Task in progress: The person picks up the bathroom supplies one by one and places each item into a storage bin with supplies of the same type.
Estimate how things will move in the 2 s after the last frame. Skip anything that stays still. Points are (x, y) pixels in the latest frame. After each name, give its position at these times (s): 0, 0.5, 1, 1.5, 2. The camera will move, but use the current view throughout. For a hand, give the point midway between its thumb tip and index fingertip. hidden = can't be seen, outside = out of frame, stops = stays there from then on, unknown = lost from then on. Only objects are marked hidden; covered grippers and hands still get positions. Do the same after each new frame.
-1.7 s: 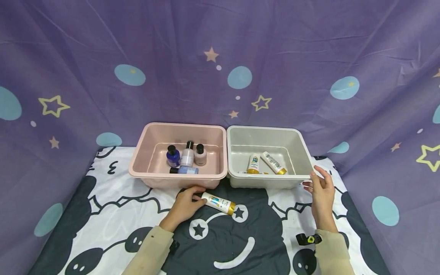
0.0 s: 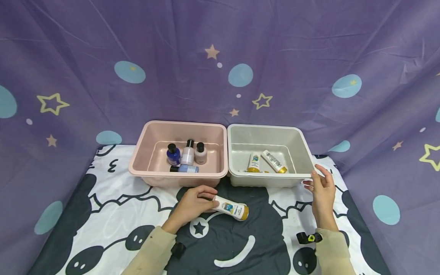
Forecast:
white tube with gold cap: (230, 208) (240, 197) (261, 162) (277, 140) (274, 137)
left hand: (213, 198) (221, 186) (240, 150) (261, 129) (263, 128)

